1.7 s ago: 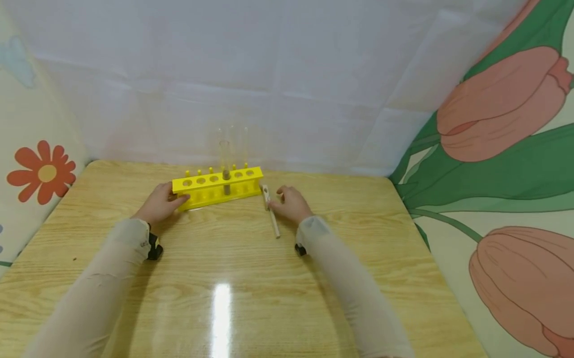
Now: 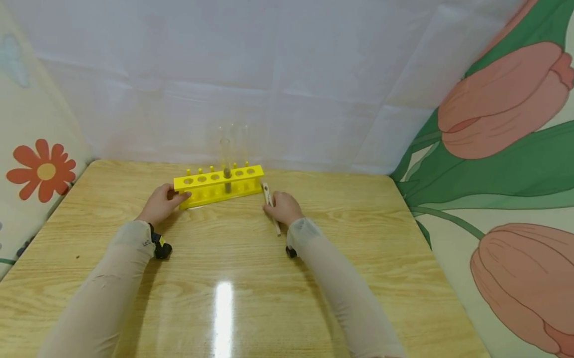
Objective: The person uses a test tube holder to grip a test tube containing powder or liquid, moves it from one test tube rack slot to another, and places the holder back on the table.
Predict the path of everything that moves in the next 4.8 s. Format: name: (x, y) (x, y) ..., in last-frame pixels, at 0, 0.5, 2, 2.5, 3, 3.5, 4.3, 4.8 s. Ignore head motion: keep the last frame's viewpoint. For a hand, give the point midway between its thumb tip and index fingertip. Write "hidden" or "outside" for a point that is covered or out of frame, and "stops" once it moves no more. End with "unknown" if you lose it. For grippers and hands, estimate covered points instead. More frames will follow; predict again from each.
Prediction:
wooden test tube holder: (272, 208) (272, 206) (283, 193) (285, 187) (283, 183) (279, 178) (271, 169) (270, 164)
right hand: (270, 209) (271, 208) (285, 195) (284, 189) (283, 185) (279, 179) (271, 171) (270, 166)

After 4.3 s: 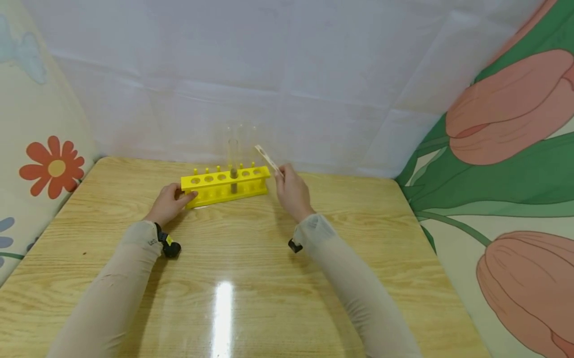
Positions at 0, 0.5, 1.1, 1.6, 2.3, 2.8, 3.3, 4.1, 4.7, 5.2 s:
wooden test tube holder: (278, 170) (276, 166) (271, 163) (265, 160) (258, 155) (258, 156) (256, 161) (256, 170) (254, 175) (253, 178)
right hand: (277, 172) (277, 168) (272, 165) (266, 162) (259, 159) (259, 159) (257, 165) (258, 174) (257, 177) (255, 180)

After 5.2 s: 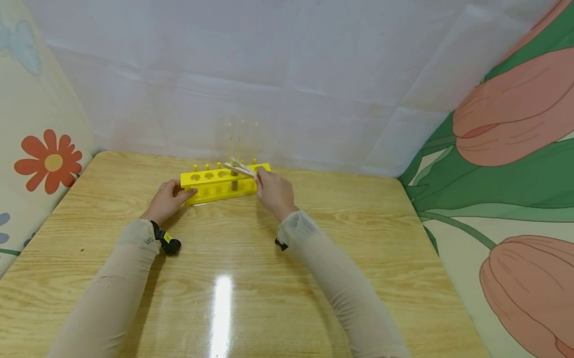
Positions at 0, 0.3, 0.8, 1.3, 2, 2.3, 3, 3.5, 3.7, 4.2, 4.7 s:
glass test tube with brown powder: (234, 165) (234, 165) (235, 164) (235, 164) (235, 164) (235, 163) (234, 157) (232, 151) (232, 149) (232, 147) (226, 147)

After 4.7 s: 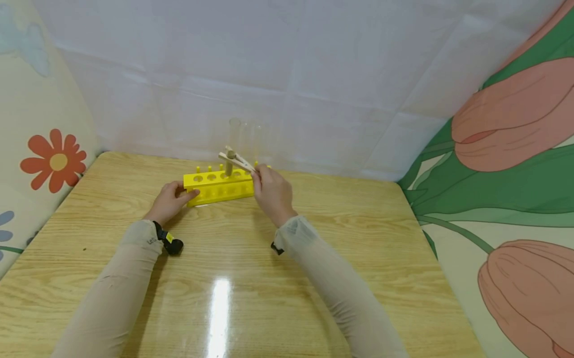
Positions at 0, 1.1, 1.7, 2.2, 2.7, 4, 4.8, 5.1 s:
wooden test tube holder: (252, 170) (246, 176) (244, 178) stops
glass test tube with brown powder: (231, 148) (224, 155) (224, 158) (222, 161) (223, 165) stops
right hand: (254, 172) (247, 177) (245, 180) (243, 184) stops

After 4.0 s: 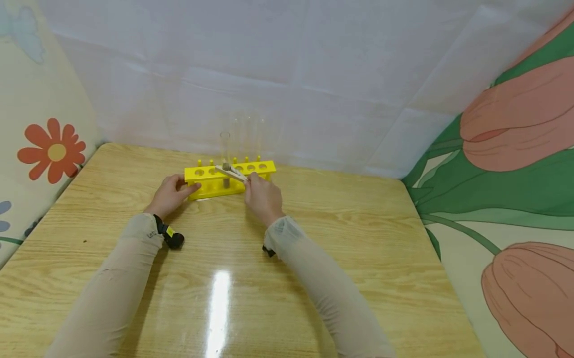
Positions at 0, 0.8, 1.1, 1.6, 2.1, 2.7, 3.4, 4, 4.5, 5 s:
wooden test tube holder: (245, 179) (246, 178) (246, 177) (246, 175) (246, 172) (247, 168) (248, 165) (250, 162) (250, 158) (251, 156)
right hand: (247, 183) (248, 182) (248, 180) (248, 178) (248, 175) (249, 171) (250, 168) (251, 165) (251, 163) (251, 159)

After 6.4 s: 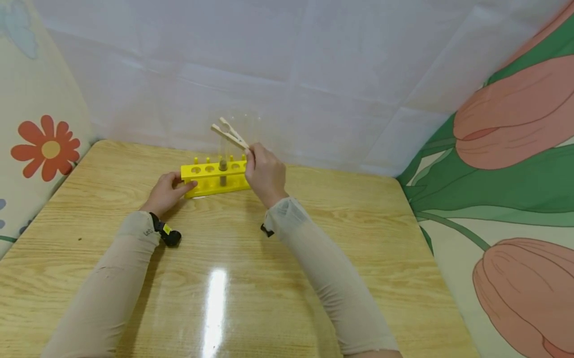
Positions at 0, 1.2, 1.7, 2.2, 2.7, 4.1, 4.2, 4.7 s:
wooden test tube holder: (248, 148) (259, 157) (262, 161) (266, 167) (273, 172) (291, 185) stops
right hand: (248, 150) (260, 158) (262, 162) (268, 169) (273, 173) (290, 184) (290, 185) (291, 189)

